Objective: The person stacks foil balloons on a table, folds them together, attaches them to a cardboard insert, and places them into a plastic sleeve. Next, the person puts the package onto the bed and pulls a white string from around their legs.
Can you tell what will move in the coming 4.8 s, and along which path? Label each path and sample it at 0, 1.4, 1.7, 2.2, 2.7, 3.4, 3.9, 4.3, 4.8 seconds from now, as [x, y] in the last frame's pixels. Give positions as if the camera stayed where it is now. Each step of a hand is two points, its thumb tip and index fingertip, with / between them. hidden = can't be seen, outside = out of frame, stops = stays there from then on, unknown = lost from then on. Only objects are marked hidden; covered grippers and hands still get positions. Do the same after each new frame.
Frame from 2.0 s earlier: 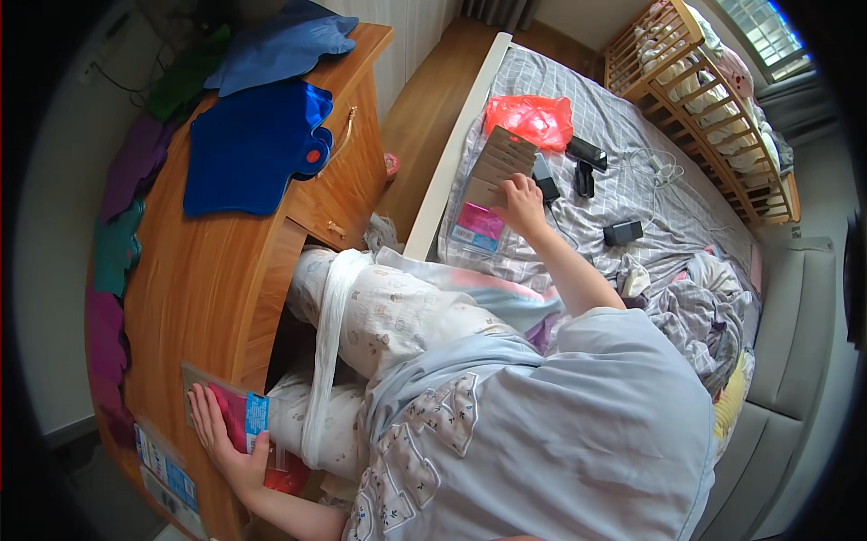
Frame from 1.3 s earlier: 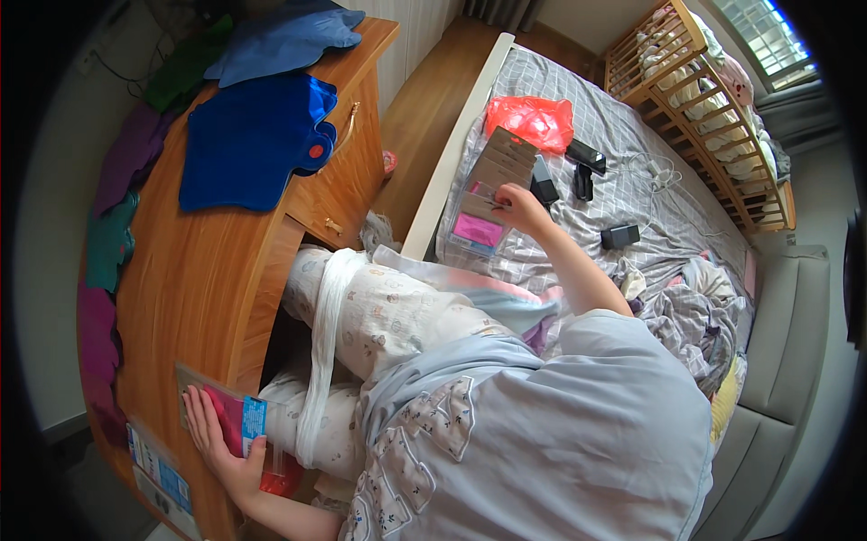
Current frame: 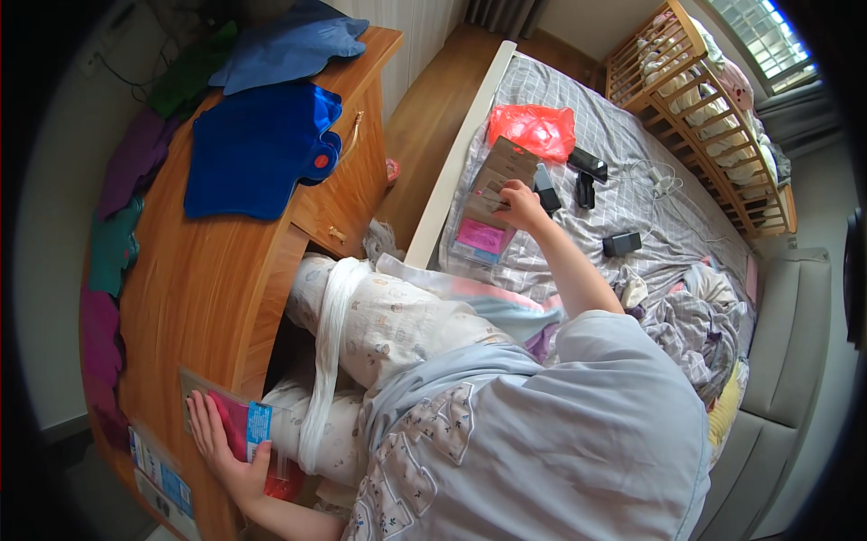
clear sleeve package with pink folded balloons: hidden [228, 419] [230, 418] [229, 417] [202, 416] [201, 410] [210, 418] [214, 413] [224, 393]
stack of packaged balloons: [497, 197] [492, 199] [492, 203] [492, 210] [487, 209] [445, 255] stops
right hand: [496, 216]/[503, 201] [494, 210]/[519, 159] [496, 211]/[514, 169] [497, 211]/[511, 187] [497, 191]/[503, 157] [260, 428]/[243, 437] [277, 441]/[261, 450] [285, 442]/[269, 449] [292, 429]/[279, 439]

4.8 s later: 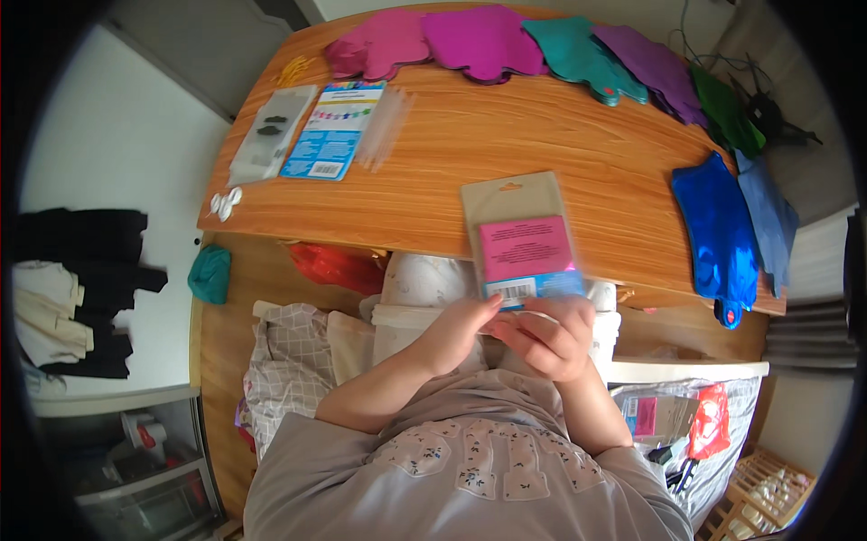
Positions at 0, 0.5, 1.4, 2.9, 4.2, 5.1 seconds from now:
clear sleeve package with pink folded balloons: [522, 243] [520, 251] [474, 210] [509, 238] [514, 255] [679, 418]
left hand: [492, 289]/[516, 322] [504, 300]/[514, 329] [414, 267]/[441, 264] [455, 287]/[460, 263] [412, 270]/[481, 253] [507, 310]/[539, 323]
right hand: [501, 332]/[503, 329] [505, 339]/[503, 332] [608, 311]/[603, 280] [539, 303]/[553, 311] [539, 312]/[545, 308] [681, 434]/[692, 432]

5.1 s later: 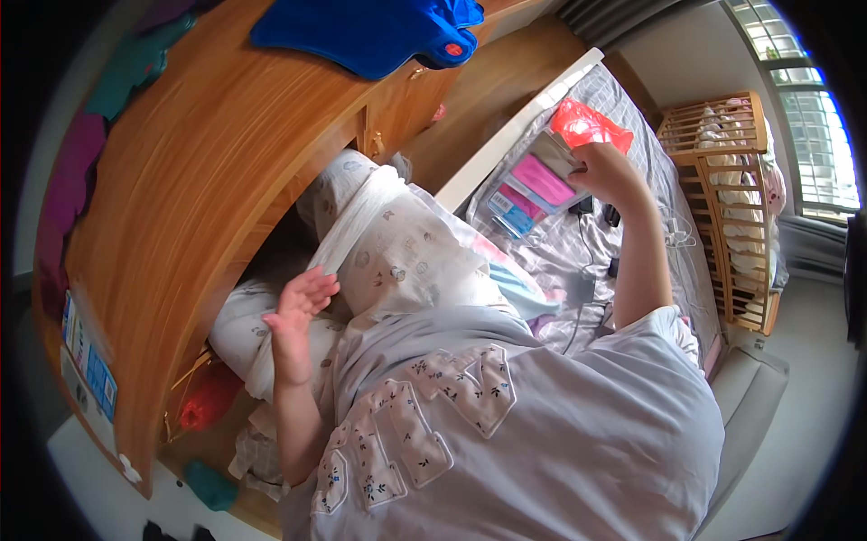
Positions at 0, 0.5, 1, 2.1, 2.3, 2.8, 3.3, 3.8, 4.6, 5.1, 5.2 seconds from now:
clear sleeve package with pink folded balloons: [545, 176] [530, 191] [532, 188] [504, 217] stops
left hand: [258, 315]/[317, 267] [238, 331]/[289, 300] [230, 326]/[279, 299] [356, 343]/[343, 313] [329, 367]/[317, 356] [216, 420]/[219, 417] [191, 430]/[194, 436] [197, 409]/[198, 415] [196, 413]/[199, 416] [200, 406]/[200, 410] [200, 406]/[198, 408]
right hand: [570, 181]/[578, 168] [542, 195]/[559, 177] [541, 209]/[556, 186] [321, 340]/[339, 336] [292, 395]/[307, 386] [299, 384]/[306, 377] [313, 353]/[323, 350] [316, 359]/[323, 352] [302, 284]/[298, 278] stops

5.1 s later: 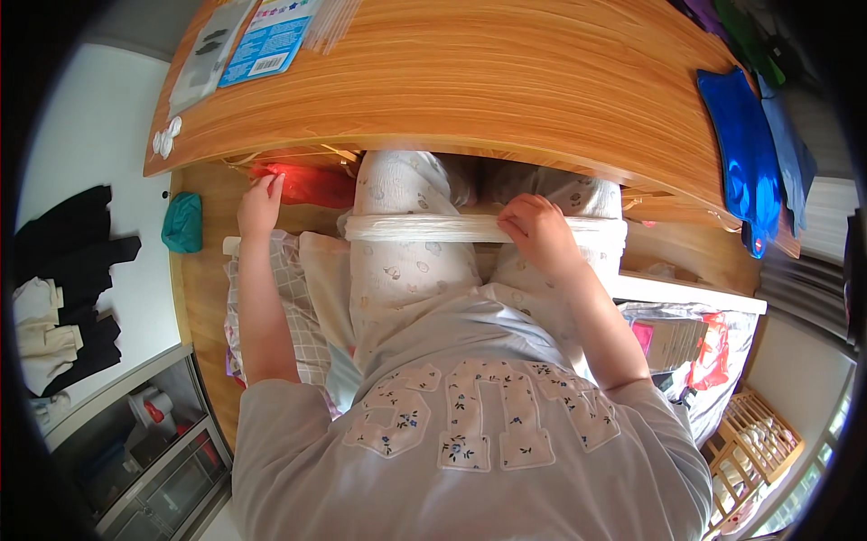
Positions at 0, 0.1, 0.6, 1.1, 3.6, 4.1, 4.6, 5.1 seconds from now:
single white string: hidden hidden hidden [495, 71] [571, 271] [475, 181] [444, 195] [454, 196]
left hand: [279, 177]/[272, 179] [280, 177]/[273, 176] [387, 219]/[386, 190] [526, 219]/[546, 224] [240, 253]/[234, 268] [481, 221]/[473, 177] [400, 167]/[416, 170] [443, 195]/[458, 210]
right hand: [505, 223]/[506, 221] [505, 221]/[507, 217] [501, 220]/[502, 217] [499, 32]/[520, 91] unknown

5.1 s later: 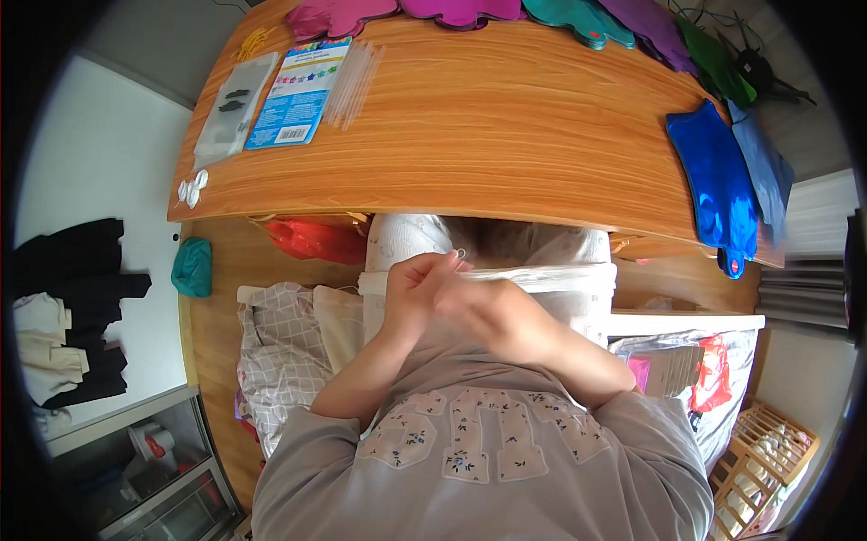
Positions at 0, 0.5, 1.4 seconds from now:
single white string: [459, 256] [460, 274] [471, 337]
left hand: [450, 255]/[463, 267] [458, 270]/[461, 278] [431, 304]/[449, 338]
right hand: [452, 305]/[448, 305] [473, 306]/[475, 304] [496, 314]/[502, 325]

